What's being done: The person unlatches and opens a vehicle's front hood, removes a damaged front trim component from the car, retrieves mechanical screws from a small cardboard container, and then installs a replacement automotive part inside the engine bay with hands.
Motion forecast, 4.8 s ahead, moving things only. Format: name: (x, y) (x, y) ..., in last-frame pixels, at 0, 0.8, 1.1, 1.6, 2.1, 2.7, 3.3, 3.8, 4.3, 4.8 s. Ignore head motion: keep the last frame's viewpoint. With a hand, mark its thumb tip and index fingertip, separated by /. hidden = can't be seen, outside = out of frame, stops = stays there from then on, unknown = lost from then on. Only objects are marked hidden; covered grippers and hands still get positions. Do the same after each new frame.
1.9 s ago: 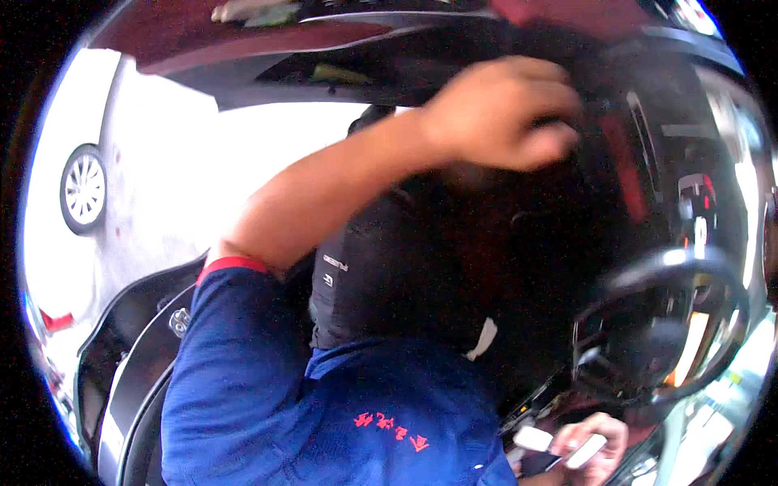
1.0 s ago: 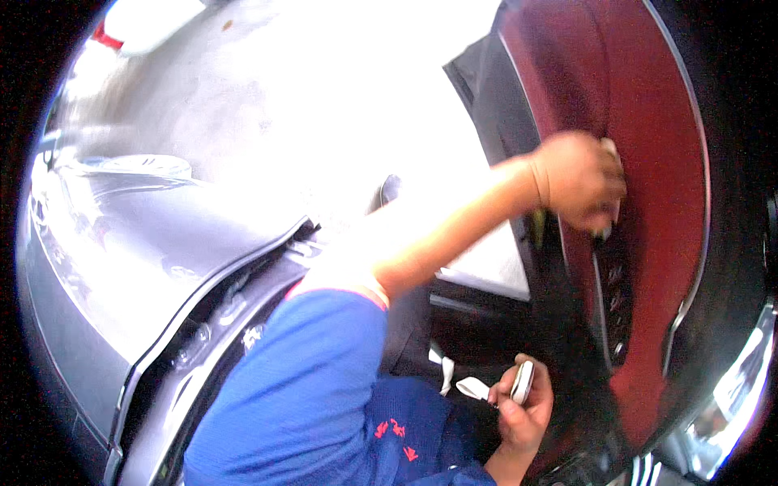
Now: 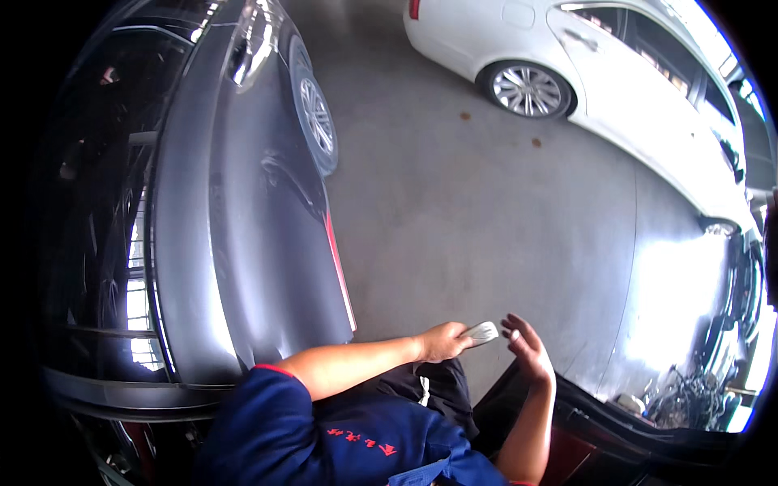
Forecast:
white car key fob with tag: (480, 334) (368, 238) (375, 170) (368, 132) (437, 260) (535, 232) (637, 361) (645, 333) (566, 243) (577, 251)
left hand: (473, 344)/(474, 346) (371, 240)/(371, 254) (376, 171)/(371, 180) (372, 134)/(373, 145) (445, 253)/(449, 254) (570, 238)/(552, 240) (618, 299)/(618, 291) (574, 337)/(567, 334) (586, 315)/(584, 311) (581, 313)/(576, 311)
right hand: (513, 333)/(511, 317) (551, 299)/(554, 297) (513, 201)/(514, 205) (528, 152)/(533, 150) (400, 112)/(403, 114) (532, 223)/(531, 246) (636, 358)/(624, 393) (642, 327)/(636, 369) (550, 231)/(563, 268) (561, 242)/(574, 276)

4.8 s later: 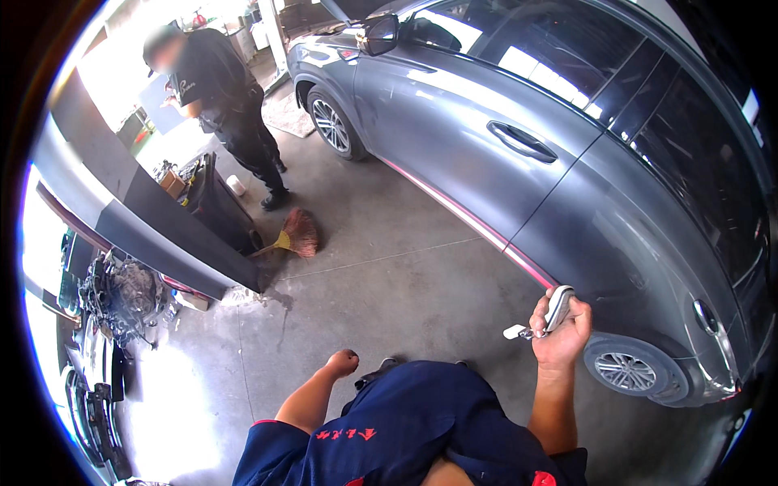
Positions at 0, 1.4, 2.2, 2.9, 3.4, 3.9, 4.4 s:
white car key fob with tag: (557, 310) (500, 279) (530, 396) (527, 333) (495, 401) (455, 412) (428, 435)
left hand: (355, 359)/(356, 361) (319, 359)/(321, 365) (363, 344)/(364, 348) (418, 260)/(415, 260) (498, 178)/(501, 169) (527, 165)/(534, 143) (522, 172)/(534, 142)
right hand: (577, 298)/(554, 292) (496, 280)/(497, 263) (528, 366)/(530, 374) (523, 336)/(525, 336) (489, 394)/(486, 399) (471, 410)/(466, 406) (442, 435)/(439, 431)

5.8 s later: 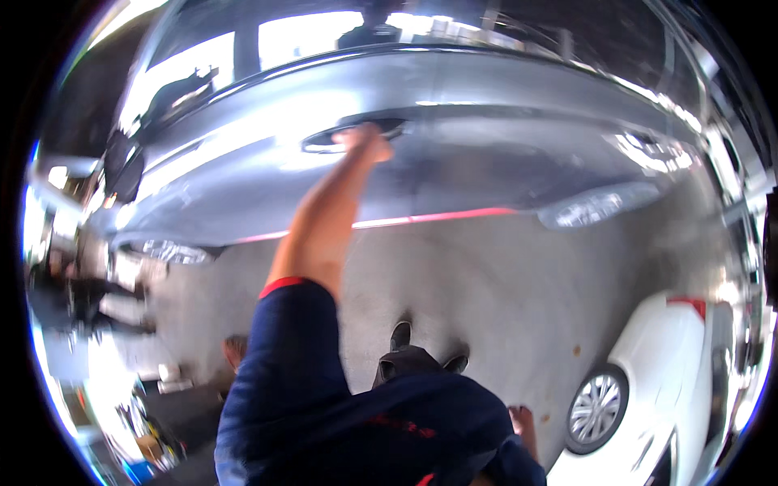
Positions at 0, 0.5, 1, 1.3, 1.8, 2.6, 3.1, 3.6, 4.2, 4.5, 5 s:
white car key fob with tag: hidden hidden hidden hidden hidden hidden (511, 398) (523, 371) (518, 367) (503, 348) (455, 303)
gray driver's door with red lining: (280, 140) (280, 140) (280, 140) (280, 140) (280, 140) (301, 131) (294, 174) (184, 292) (183, 323) (197, 327) (188, 338)
left hand: (383, 150)/(368, 142) (383, 153)/(370, 131) (382, 157)/(367, 131) (384, 150)/(369, 134) (387, 151)/(373, 131) (383, 152)/(369, 126) (358, 251)/(346, 217) (246, 425)/(238, 407) (235, 469)/(227, 451) (238, 471)/(231, 460) (231, 481)/(224, 469)
right hand: (510, 407)/(511, 410) (515, 408)/(520, 409) (511, 396)/(519, 397) (514, 388)/(517, 392) (522, 381)/(525, 385) (511, 404)/(512, 406) (501, 399)/(508, 397) (515, 376)/(522, 368) (507, 373)/(512, 367) (495, 359)/(499, 349) (448, 315)/(455, 300)

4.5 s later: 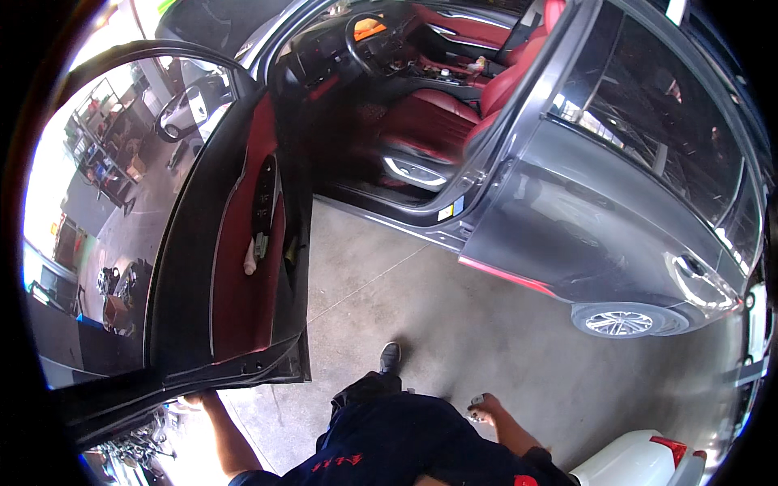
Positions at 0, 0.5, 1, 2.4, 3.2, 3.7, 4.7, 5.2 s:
white car key fob with tag: (478, 403) (456, 340) (487, 354) (513, 392) (510, 377) (466, 351) (201, 179) (214, 30)
gray driver's door with red lining: (219, 243) (206, 249) (203, 241) (224, 225) (377, 144) (327, 111) stops
left hand: (177, 380)/(177, 367) (164, 384)/(165, 371) (165, 378)/(166, 366) (226, 375)/(229, 363) (442, 284)/(443, 274) (341, 281)/(349, 282) (226, 322)/(231, 328) (169, 201)/(173, 203)
right hand: (466, 410)/(474, 403) (445, 348)/(457, 339) (476, 358)/(487, 352) (508, 381)/(515, 375) (503, 381)/(507, 376) (459, 358)/(464, 352) (204, 178)/(202, 175) (212, 35)/(219, 26)

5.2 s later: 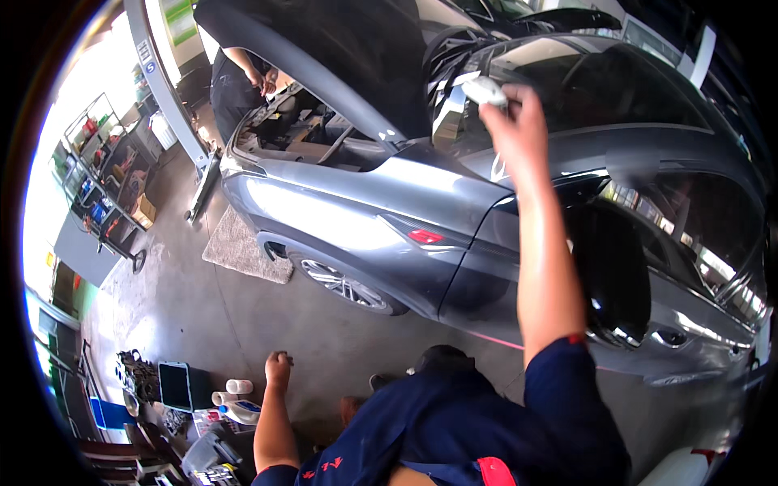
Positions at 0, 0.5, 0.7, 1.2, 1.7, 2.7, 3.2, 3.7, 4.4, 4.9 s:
white car key fob with tag: (485, 92) (489, 85) (481, 84) (472, 78) hidden hidden hidden hidden hidden hidden
left hand: (282, 354)/(287, 353) (325, 438)/(327, 444) (308, 437)/(309, 442) (284, 334)/(286, 336) (282, 325)/(283, 330) (302, 341)/(301, 341) (362, 359)/(361, 357) (493, 364)/(491, 360) (649, 409)/(647, 407) (732, 357)/(736, 348)
right hand: (487, 105)/(502, 91) (485, 84)/(488, 83) (478, 80)/(484, 75) (474, 82)/(478, 81) (388, 146)/(394, 149) (391, 444)/(393, 443) (436, 473)/(437, 471) outside outside outside

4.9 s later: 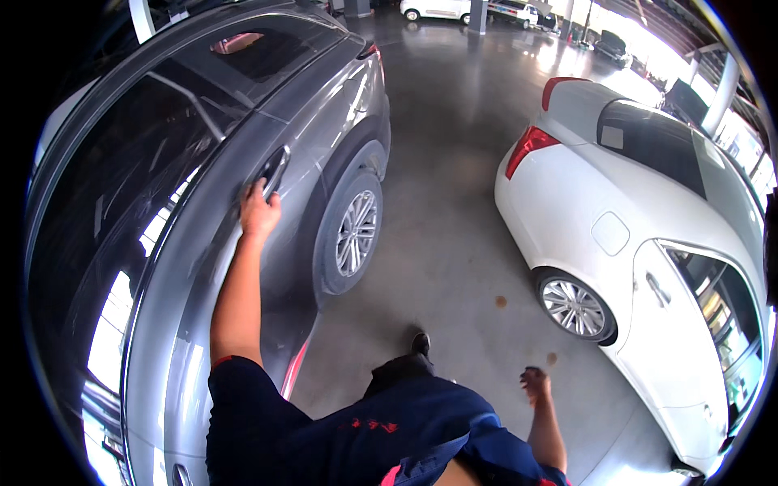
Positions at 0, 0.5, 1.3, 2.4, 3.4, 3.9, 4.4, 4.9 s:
gray rear passenger door with red lining: (194, 279) (200, 265) (287, 339) outside stops
long curved black trim piece with tabs: hidden hidden hidden (200, 265) (200, 272) (199, 266) (174, 245) (220, 199)
left hand: (269, 197)/(256, 182) (276, 169)/(259, 174) (415, 307)/(397, 315) (500, 433)/(498, 441) (453, 377)/(459, 378) (458, 375)/(463, 376) (458, 375)/(459, 373) (572, 429)/(559, 435)
right hand: (521, 373)/(520, 370) (527, 332)/(527, 337) (470, 208)/(470, 212) (345, 302)/(346, 306) (216, 284)/(227, 270) (212, 271)/(221, 263) (204, 237)/(203, 254) (304, 199)/(282, 232)

